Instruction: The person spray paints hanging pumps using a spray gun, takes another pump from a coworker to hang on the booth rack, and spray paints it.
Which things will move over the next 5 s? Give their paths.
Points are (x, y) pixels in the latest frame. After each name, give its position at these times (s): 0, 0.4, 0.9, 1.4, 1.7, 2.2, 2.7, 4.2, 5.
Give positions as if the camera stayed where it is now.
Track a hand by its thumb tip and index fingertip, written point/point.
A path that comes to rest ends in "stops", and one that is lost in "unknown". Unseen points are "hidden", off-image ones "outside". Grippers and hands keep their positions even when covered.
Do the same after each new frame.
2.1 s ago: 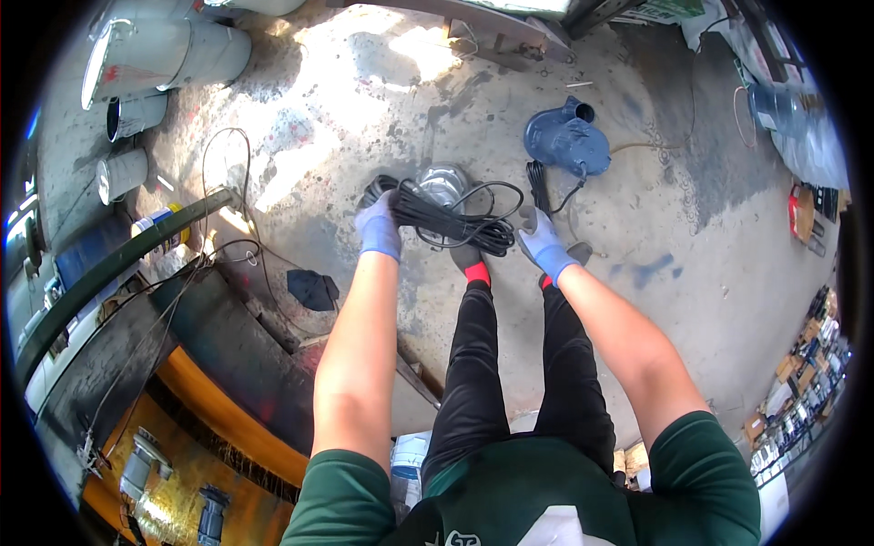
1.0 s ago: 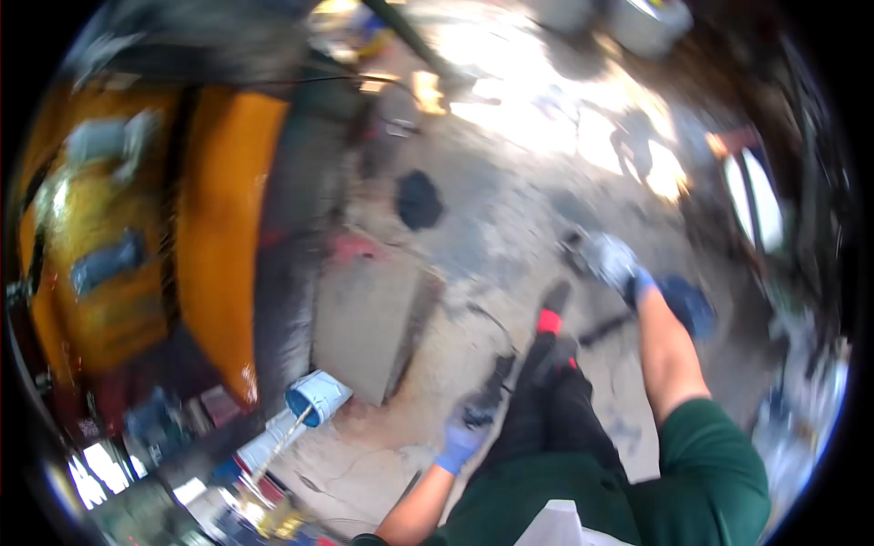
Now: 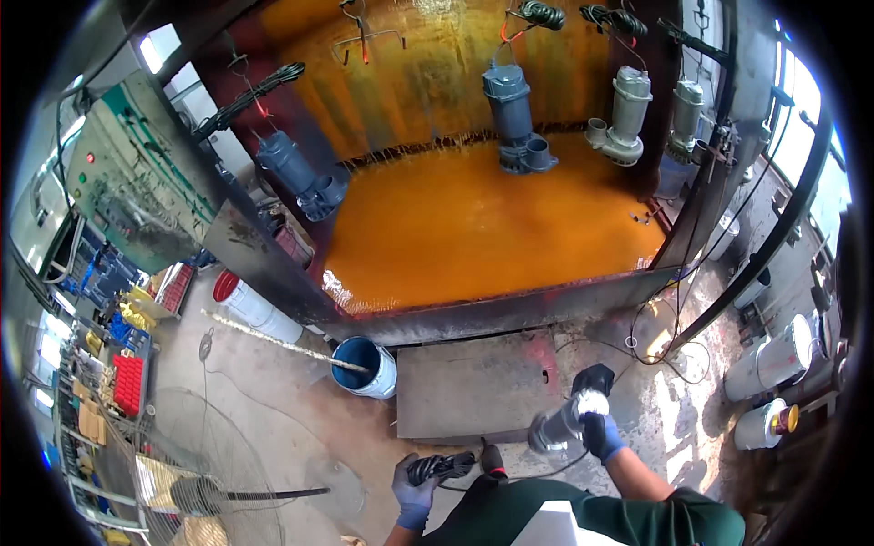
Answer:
silver submersible pump: (567, 423) (487, 247) (409, 150) (376, 123) (371, 115) (371, 115) (367, 99) (379, 83) (394, 68)
coiled black power cable: (440, 467) (375, 380) (330, 270) (305, 221) (302, 208) (304, 213) (303, 215) (345, 96) (351, 99)
metal hanger hook with red tips: (363, 37) (363, 37) (363, 37) (363, 37) (363, 37) (363, 37) (363, 37) (367, 31) (380, 29)
left hand: (436, 477)/(419, 458) (369, 387)/(338, 364) (325, 269)/(299, 273) (306, 218)/(287, 220) (298, 206)/(281, 210) (300, 215)/(285, 209) (296, 221)/(281, 206) (353, 71)/(353, 52) (367, 66)/(365, 71)
right hand: (581, 420)/(584, 420) (507, 234)/(512, 238) (414, 106)/(427, 110) (388, 75)/(387, 75) (382, 70)/(383, 76) (384, 80)/(386, 85) (375, 81)/(378, 85) (390, 78)/(388, 76) (402, 72)/(407, 75)

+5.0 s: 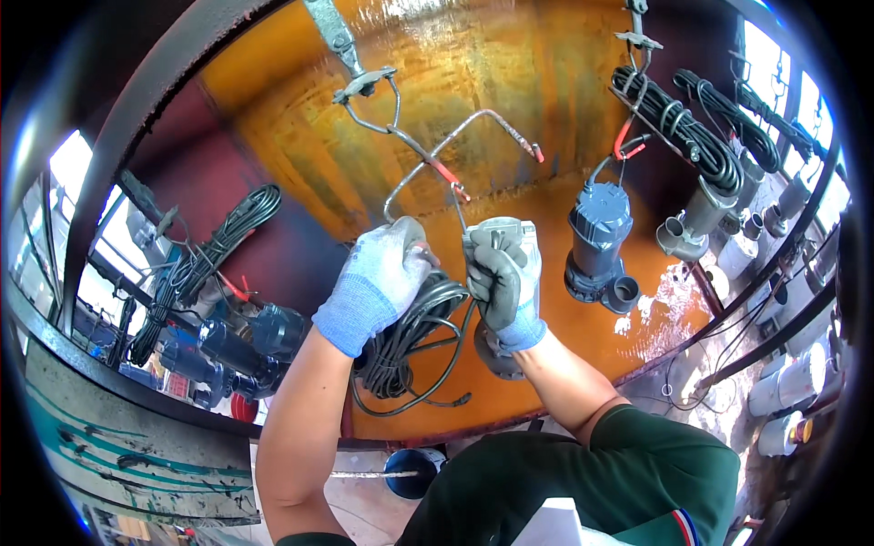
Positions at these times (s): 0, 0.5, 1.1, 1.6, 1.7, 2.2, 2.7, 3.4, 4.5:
silver submersible pump: (500, 293) (494, 287) (447, 319) (447, 319) (447, 319) (447, 319) (447, 319) (447, 319) (450, 312)
coiled black power cable: (410, 328) (436, 321) (424, 411) (452, 453) (457, 460) (507, 478) (537, 476) (560, 336) (427, 178)
metal hanger hook with red tips: (437, 161) (444, 181) (399, 219) (399, 219) (399, 219) (399, 219) (399, 219) (399, 219) (425, 187)
left hand: (419, 243)/(415, 251) (407, 248)/(391, 206) (382, 397)/(346, 385) (406, 464)/(408, 447) (414, 478)/(425, 460) (458, 514)/(463, 484) (450, 521)/(461, 490) (398, 469)/(448, 371) (409, 252)/(418, 214)
right hand: (486, 252)/(499, 264) (474, 284)/(472, 284) (501, 441)/(480, 399) (527, 441)/(503, 418) (530, 432)/(504, 419) (579, 453)/(565, 427) (659, 427)/(652, 412) (638, 189)/(626, 183) (487, 233)/(476, 238)

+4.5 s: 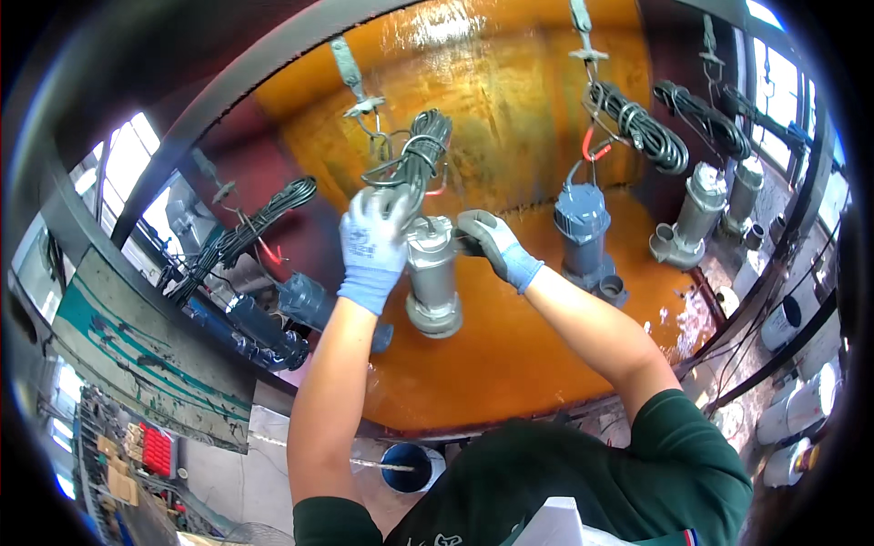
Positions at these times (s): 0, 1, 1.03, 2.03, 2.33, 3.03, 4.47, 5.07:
silver submersible pump: (433, 276) (467, 275) stops
coiled black power cable: (414, 167) (407, 179) (399, 181) (371, 190) (367, 198) (416, 169) (368, 185) (368, 185)
metal paint spray gun: hidden hidden hidden hidden hidden hidden (773, 262) (728, 333)
left hand: (400, 221)/(405, 191) (339, 223)/(326, 224) (336, 226)/(322, 227) (336, 165)/(327, 161) (316, 182)/(328, 162) (352, 134)/(386, 160) (451, 507)/(448, 504) (460, 465)/(441, 445)
right hand: (467, 216)/(460, 222) (471, 90)/(464, 91) (464, 78)/(461, 77) (405, 159)/(398, 150) (367, 176)/(366, 149) (619, 380)/(613, 375) (782, 267)/(781, 260) unknown

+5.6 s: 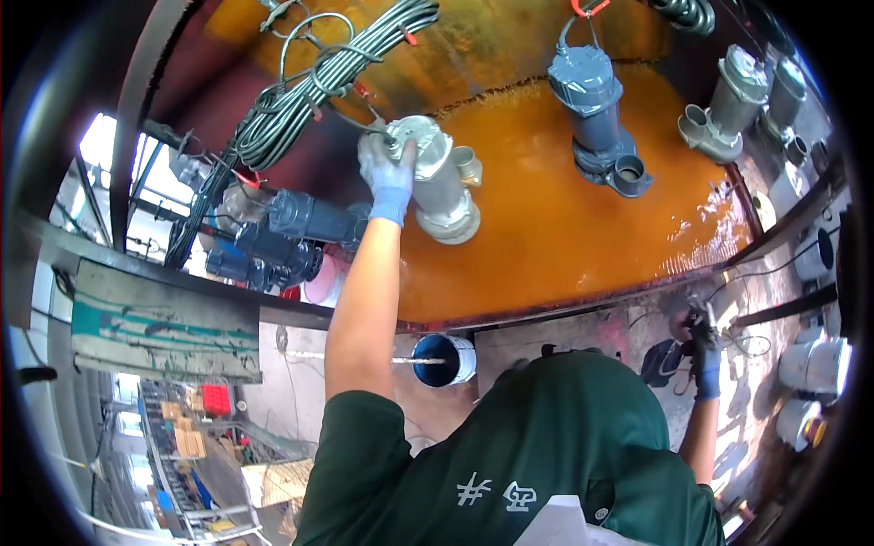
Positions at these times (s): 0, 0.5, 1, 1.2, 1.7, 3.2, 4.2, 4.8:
silver submersible pump: (437, 180) (474, 161) (461, 162) (443, 158) (444, 158) (437, 159) (422, 154) (431, 153)
metal paint spray gun: (694, 317) (617, 334) (554, 331) (540, 326) (562, 306) (561, 298) (556, 300) (582, 285)
left hand: (418, 145)/(389, 129) (461, 118)/(437, 112) (421, 103)/(395, 103) (406, 97)/(378, 100) (383, 98)/(383, 96) (377, 90)/(388, 90) (370, 89)/(373, 109) (391, 70)/(403, 91)
right hand: (697, 330)/(696, 320) (609, 352)/(609, 340) (549, 334)/(551, 333) (538, 328)/(543, 329) (546, 317)/(554, 316) (554, 303)/(557, 307) (555, 303)/(547, 306) (585, 290)/(573, 288)

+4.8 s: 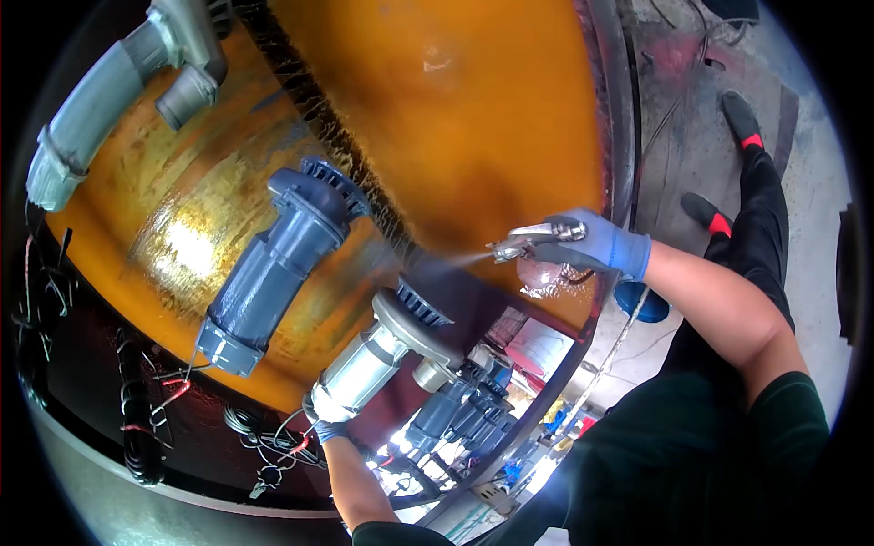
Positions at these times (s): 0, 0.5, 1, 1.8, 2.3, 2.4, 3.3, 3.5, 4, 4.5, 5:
silver submersible pump: (378, 351) (380, 357) (388, 355) (383, 340) (371, 342) (374, 336) (395, 367) (395, 362) (381, 350) (375, 353) (393, 363)
metal paint spray gun: (537, 243) (540, 263) (545, 232) (522, 343) (545, 328) (548, 296) (542, 323) (540, 314) (524, 294) (504, 276) (523, 304)
left hand: (307, 394)/(325, 371) (309, 395)/(324, 376) (324, 389)/(332, 374) (321, 389)/(331, 381) (320, 386)/(321, 373) (321, 381)/(319, 364) (355, 409)/(349, 399) (343, 426)/(348, 420) (328, 412)/(335, 398) (339, 411)/(343, 396) (334, 412)/(345, 395)
right hand: (539, 258)/(542, 254) (543, 270)/(551, 260) (546, 262)/(554, 255) (528, 365)/(540, 342) (552, 339)/(559, 321) (549, 316)/(561, 303) (546, 345)/(561, 327) (543, 340)/(557, 320) (520, 305)/(533, 297) (504, 283)/(510, 279) (530, 325)/(540, 307)

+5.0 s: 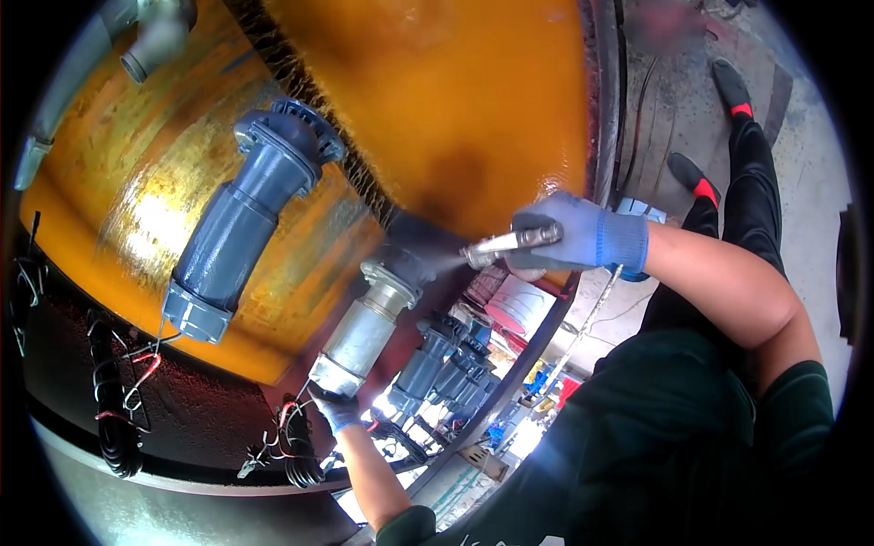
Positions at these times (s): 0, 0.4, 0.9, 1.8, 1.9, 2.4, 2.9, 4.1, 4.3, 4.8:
silver submersible pump: (370, 322) (363, 316) (357, 301) (349, 306) (349, 316) (331, 472) (316, 466) (304, 435) (311, 425) (313, 423)
coiled black power cable: (298, 444) (298, 444) (298, 444) (298, 444) (298, 444) (272, 459) (262, 454) (271, 476) (276, 471) (279, 480)
metal paint spray gun: (511, 246) (519, 282) (505, 321) (476, 410) (447, 412) (413, 463) (370, 414) (364, 389) (408, 378) (380, 352)
metal hanger hook with red tips: (281, 430) (281, 430) (281, 430) (281, 430) (281, 430) (271, 477) (264, 473) (256, 457) stops
left hand: (312, 378)/(322, 360) (307, 377)/(318, 360) (297, 377)/(313, 363) (316, 336)/(310, 336) (316, 345)/(309, 341) (242, 478)/(225, 485) (260, 468)/(249, 463) (243, 448)/(226, 445) (238, 436)/(221, 433) (249, 437)/(232, 435)
right hand: (519, 268)/(529, 250) (528, 296)/(539, 274) (518, 325)/(530, 301) (486, 423)/(484, 407) (472, 432)/(470, 418) (427, 477)/(421, 470) (393, 429)/(379, 417) (378, 400)/(363, 384) (416, 384)/(402, 370) (394, 369)/(401, 350)

